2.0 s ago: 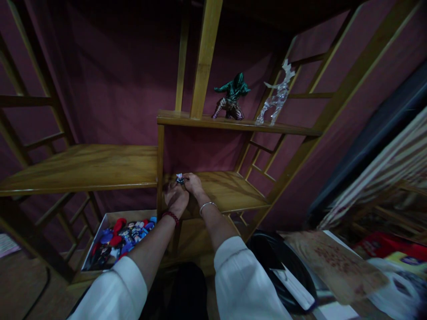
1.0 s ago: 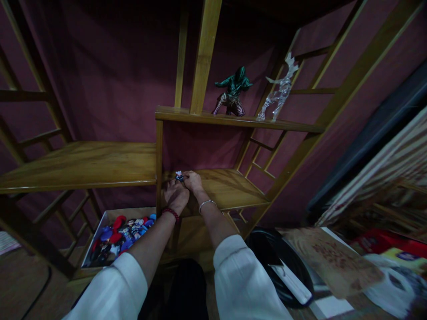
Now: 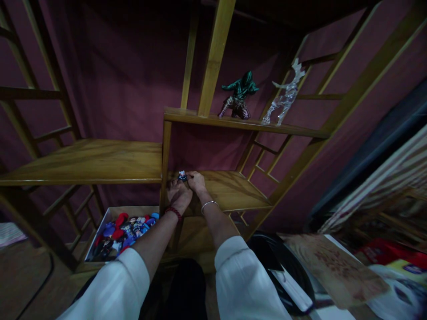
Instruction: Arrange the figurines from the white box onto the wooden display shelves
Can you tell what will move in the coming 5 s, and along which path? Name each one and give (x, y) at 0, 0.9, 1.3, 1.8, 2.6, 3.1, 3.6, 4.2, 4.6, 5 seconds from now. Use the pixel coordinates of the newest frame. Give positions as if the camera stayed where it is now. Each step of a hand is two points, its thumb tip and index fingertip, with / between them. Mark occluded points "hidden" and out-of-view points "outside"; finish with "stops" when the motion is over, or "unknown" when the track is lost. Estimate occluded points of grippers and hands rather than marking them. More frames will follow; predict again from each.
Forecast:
left hand: (184, 189)/(183, 183) (188, 199)/(191, 194) (178, 215)/(186, 212) (153, 240)/(159, 235) (118, 257)/(124, 245) (126, 248)/(129, 238) (126, 249)/(131, 239) (126, 248)/(130, 239) stops
right hand: (189, 177)/(184, 175) (192, 190)/(187, 186) (187, 207)/(178, 202) (156, 240)/(147, 231) (135, 248)/(130, 240) (136, 243)/(133, 230) (136, 243)/(132, 233) (135, 241)/(133, 238) (135, 238)/(136, 231) (137, 236)/(137, 231)

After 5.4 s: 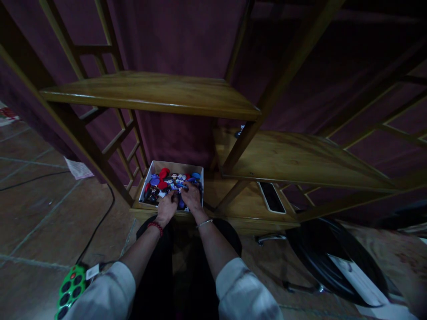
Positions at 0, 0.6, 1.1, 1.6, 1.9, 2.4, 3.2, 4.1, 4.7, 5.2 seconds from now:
left hand: (176, 197)/(177, 192) (169, 191)/(169, 187) (166, 191)/(165, 186) (166, 188)/(166, 184) (164, 187)/(164, 183) (169, 189)/(169, 185) stops
right hand: (183, 188)/(183, 183) (173, 193)/(172, 190) (174, 188)/(175, 183) (176, 184)/(175, 183) (173, 184)/(171, 184) (175, 186)/(170, 182) (189, 186)/(185, 182) (189, 180)/(186, 178) stops

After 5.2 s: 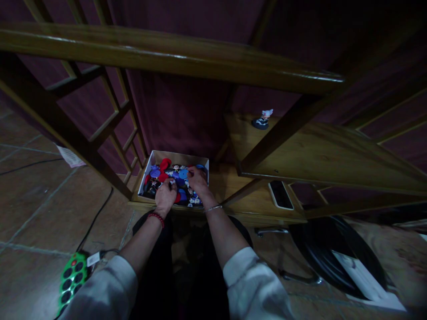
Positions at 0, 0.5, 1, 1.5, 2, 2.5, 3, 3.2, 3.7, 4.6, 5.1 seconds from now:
small pale-headed figurine: (171, 182) (171, 182) (172, 180) (177, 182) (193, 179) (195, 179) (191, 179) (190, 178) (192, 176) stops
red round figurine base: (177, 197) (177, 197) (177, 197) (177, 197) (177, 196) (174, 195) (178, 196) (178, 194) (178, 191) (178, 188) (173, 182)
left hand: (174, 184)/(173, 180) (174, 184)/(173, 180) (173, 182)/(172, 176) (176, 188)/(175, 174) (174, 193)/(176, 191) (177, 199)/(170, 193) (179, 199)/(176, 194) (180, 198)/(177, 194) (178, 192)/(177, 191) (181, 194)/(183, 190) (174, 189)/(177, 185)
right hand: (189, 173)/(187, 171) (185, 176)/(181, 173) (179, 179)/(176, 177) (179, 183)/(177, 182) (192, 178)/(192, 177) (193, 179)/(192, 179) (189, 180)/(188, 179) (189, 180)/(187, 178) (190, 177)/(189, 177) (192, 177)/(190, 175) (193, 177)/(191, 174)

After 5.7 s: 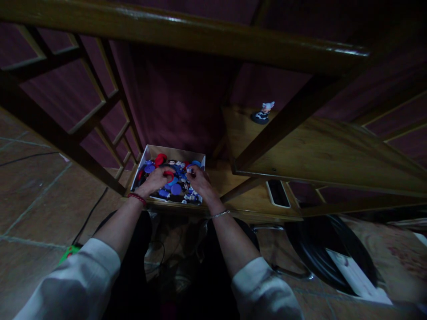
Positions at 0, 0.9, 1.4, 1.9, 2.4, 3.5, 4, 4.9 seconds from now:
black round figurine base: hidden hidden hidden hidden hidden hidden (168, 162) (175, 172)
red round figurine base: (169, 177) (178, 193) stops
left hand: (171, 178)/(174, 174) (173, 189)/(177, 183) (174, 182)/(180, 181) (173, 175)/(179, 172) (146, 170)/(149, 168) (163, 165)/(163, 164) (163, 160)/(166, 160) (180, 167)/(180, 163)

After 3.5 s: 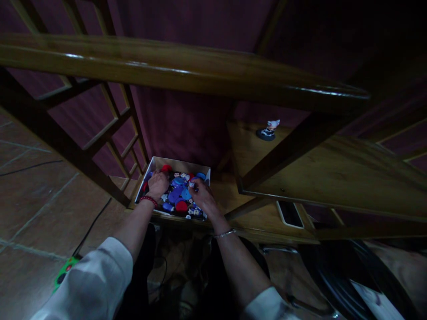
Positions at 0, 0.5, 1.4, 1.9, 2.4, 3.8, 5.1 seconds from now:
black round figurine base: hidden (173, 174) (180, 185) (181, 185) stops
left hand: (168, 177)/(168, 176) (168, 172)/(171, 172) (185, 180)/(185, 177) (180, 180)/(184, 181) stops

